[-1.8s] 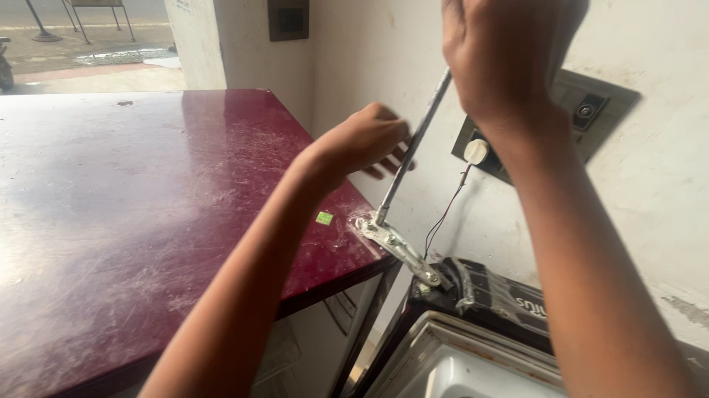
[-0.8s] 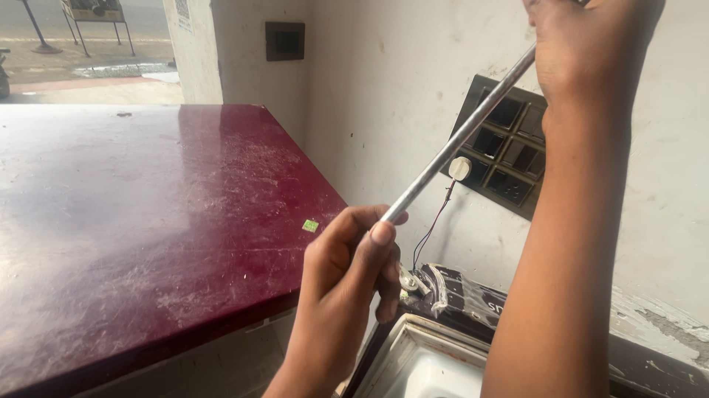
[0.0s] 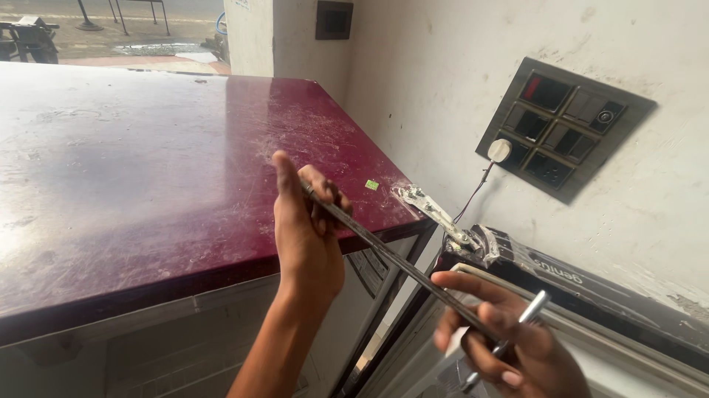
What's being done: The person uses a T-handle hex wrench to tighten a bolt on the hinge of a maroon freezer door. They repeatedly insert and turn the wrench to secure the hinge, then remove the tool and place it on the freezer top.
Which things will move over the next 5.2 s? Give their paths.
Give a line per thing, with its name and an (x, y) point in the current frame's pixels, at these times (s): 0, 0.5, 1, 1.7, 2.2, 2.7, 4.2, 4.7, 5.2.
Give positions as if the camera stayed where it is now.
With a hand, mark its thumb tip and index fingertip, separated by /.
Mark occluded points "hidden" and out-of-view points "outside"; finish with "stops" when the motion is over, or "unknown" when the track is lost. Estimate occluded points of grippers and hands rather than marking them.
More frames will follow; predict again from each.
steel T-handle wrench: (408, 268) (435, 264) (512, 257) (456, 209) (468, 206) (441, 210) (451, 228) (450, 236) (450, 243)
small metal socket bit: hidden hidden hidden hidden hidden (412, 123) (429, 139) (436, 142) (407, 154)
left hand: (282, 169)/(318, 204) (391, 118)/(388, 154) (432, 32)/(444, 79) (450, 169)/(460, 201) (387, 116)/(415, 134) (393, 104)/(421, 94) (422, 128)/(438, 120) (430, 134)/(449, 133) (426, 111)/(446, 115)
right hand: (490, 300)/(453, 283) (471, 334)/(456, 299) (579, 330)/(553, 309) (467, 113)/(479, 115) (487, 105)/(466, 114) (462, 126)/(440, 130) (477, 140)/(454, 141) (475, 145)/(453, 148) (451, 147)/(447, 163)

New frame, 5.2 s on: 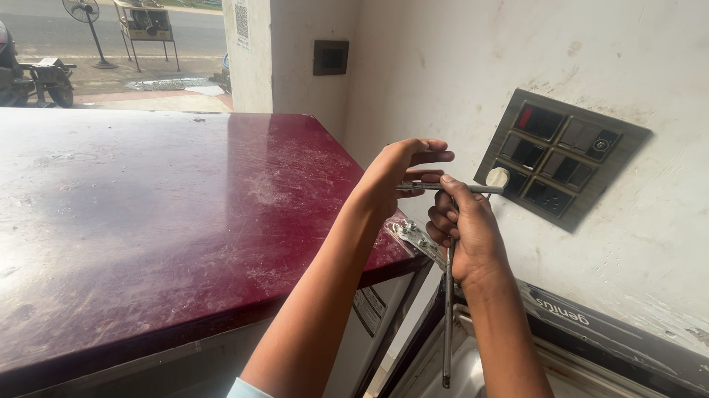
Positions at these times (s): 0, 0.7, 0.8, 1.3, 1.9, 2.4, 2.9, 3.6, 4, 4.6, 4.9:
steel T-handle wrench: (450, 276) (511, 231) (497, 199) (532, 199) (510, 191) (484, 177) (485, 176) (485, 173) (468, 162) (363, 152) (323, 184)
small metal socket bit: (403, 186) (420, 215) (423, 219) (424, 216) (409, 224) (410, 224) (408, 227) (411, 230) (414, 229) (413, 226) (411, 224)
left hand: (420, 144)/(441, 147) (458, 138)/(465, 168) (463, 151)/(461, 172) (438, 161)/(439, 172) (434, 160)/(430, 169) (434, 154)/(417, 159) (470, 138)/(463, 182) (452, 147)/(467, 157) (441, 135)/(441, 136) (338, 130)/(359, 140) (304, 156)/(324, 173)
right hand: (447, 179)/(443, 195) (453, 162)/(456, 184) (454, 176)/(457, 193) (433, 182)/(438, 174) (418, 184)/(424, 176) (405, 195)/(426, 197) (413, 197)/(430, 199) (416, 194)/(424, 194) (422, 194)/(438, 182) (443, 152)/(433, 172) (439, 145)/(424, 172)

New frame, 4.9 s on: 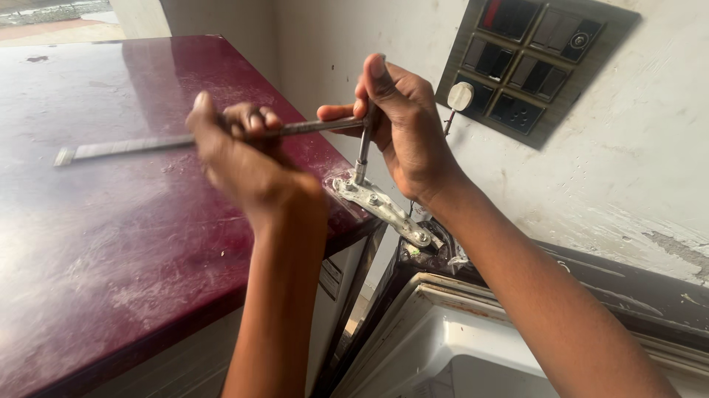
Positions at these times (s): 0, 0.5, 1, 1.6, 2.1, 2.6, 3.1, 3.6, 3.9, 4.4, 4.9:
steel T-handle wrench: (233, 136) (394, 242) (470, 238) (484, 206) (497, 182) (490, 174) (480, 136) (447, 114) (442, 110) (290, 83) (324, 240)
left hand: (198, 98)/(232, 121) (433, 215)/(411, 220) (463, 161)/(460, 54) (411, 43)/(419, 64) (398, 32)/(416, 54) (396, 30)/(413, 43) (388, 37)/(409, 49) (365, 21)/(380, 43) (410, 41)/(428, 105) (261, 56)/(289, 64) (353, 208)/(356, 201)
right hand: (382, 61)/(368, 101) (384, 72)/(358, 111) (363, 132)/(361, 124) (381, 134)/(376, 137) (391, 121)/(390, 134) (384, 158)/(368, 128) (396, 102)/(375, 135) (382, 92)/(371, 137) (381, 86)/(361, 140) (350, 88)/(366, 140) (345, 113)/(360, 145)

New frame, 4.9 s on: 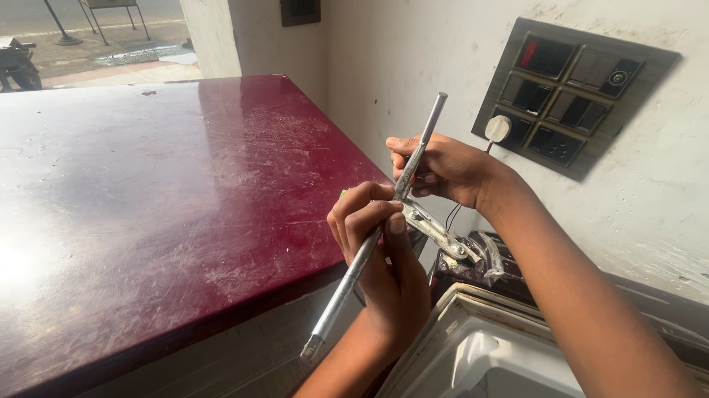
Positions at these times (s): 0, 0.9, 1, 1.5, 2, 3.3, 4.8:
steel T-handle wrench: (366, 252) (496, 149) (483, 141) (471, 136) (392, 119) (530, 179) (306, 157)
left hand: (396, 221)/(399, 216) (513, 154)/(503, 152) (502, 144)/(498, 138) (494, 141)/(482, 143) (381, 91)/(388, 104) (536, 192)/(565, 158) (291, 143)/(300, 138)
right hand: (389, 140)/(402, 169) (391, 147)/(395, 172) (400, 160)/(396, 167) (391, 158)/(404, 184) (391, 158)/(401, 180) (387, 157)/(389, 179) (459, 87)/(411, 104)

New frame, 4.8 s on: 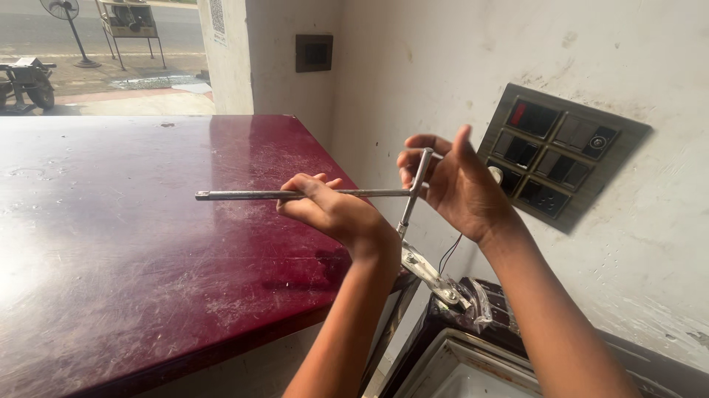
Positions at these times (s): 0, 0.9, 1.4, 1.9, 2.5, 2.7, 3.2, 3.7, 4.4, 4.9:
steel T-handle wrench: (310, 195) (494, 260) (508, 251) (504, 231) (538, 251) (536, 256) (520, 234) (516, 222) (517, 222) (494, 200)
small metal socket bit: (401, 231) (399, 230) (396, 231) (401, 238) (408, 247) hidden hidden hidden hidden hidden
left hand: (297, 181)/(305, 176) (508, 308)/(528, 281) (423, 200)/(423, 201) (412, 187)/(413, 181) (421, 209)/(425, 215) (421, 220)/(423, 216) (421, 231)/(419, 227) (425, 228)/(420, 233) (428, 238)/(421, 235) (421, 243)/(422, 238)
right hand: (455, 143)/(411, 153) (428, 149)/(396, 167) (431, 144)/(415, 157) (449, 149)/(405, 157) (423, 157)/(421, 181) (439, 176)/(426, 193) (436, 235)/(431, 230) (443, 210)/(454, 215) (447, 219)/(445, 214) (444, 202)/(462, 210)

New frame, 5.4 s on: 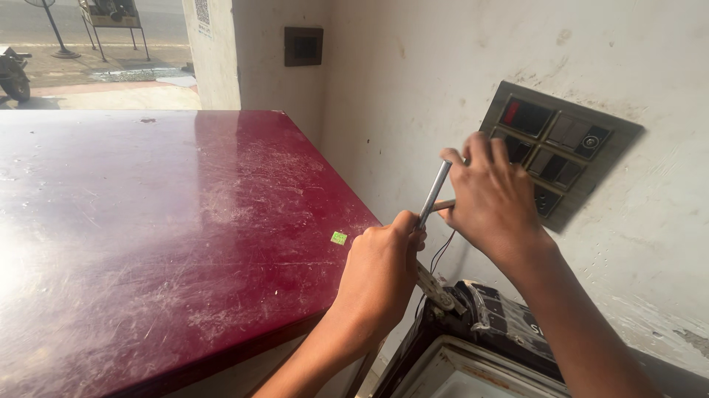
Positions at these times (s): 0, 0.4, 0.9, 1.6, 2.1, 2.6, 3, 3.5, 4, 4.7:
steel T-handle wrench: (474, 199) (473, 196) (467, 193) (398, 169) (399, 170) (326, 204) (324, 195) (317, 197) (326, 285) (427, 243)
left hand: (413, 239)/(412, 239) (416, 237)/(409, 241) (425, 242)/(408, 248) (415, 248)/(414, 240) (414, 251)/(414, 250) (412, 258)/(420, 245) (418, 238)/(409, 244) (408, 247)/(403, 239) (410, 232)/(417, 232) (425, 239)/(427, 222)
right hand: (443, 206)/(456, 166) (466, 168)/(481, 217) (449, 186)/(454, 193) (384, 179)/(383, 153) (362, 163)/(384, 169) (309, 223)/(283, 223) (421, 84)/(394, 96) (286, 233)/(299, 204) (303, 293)/(336, 300) outside/(368, 396)

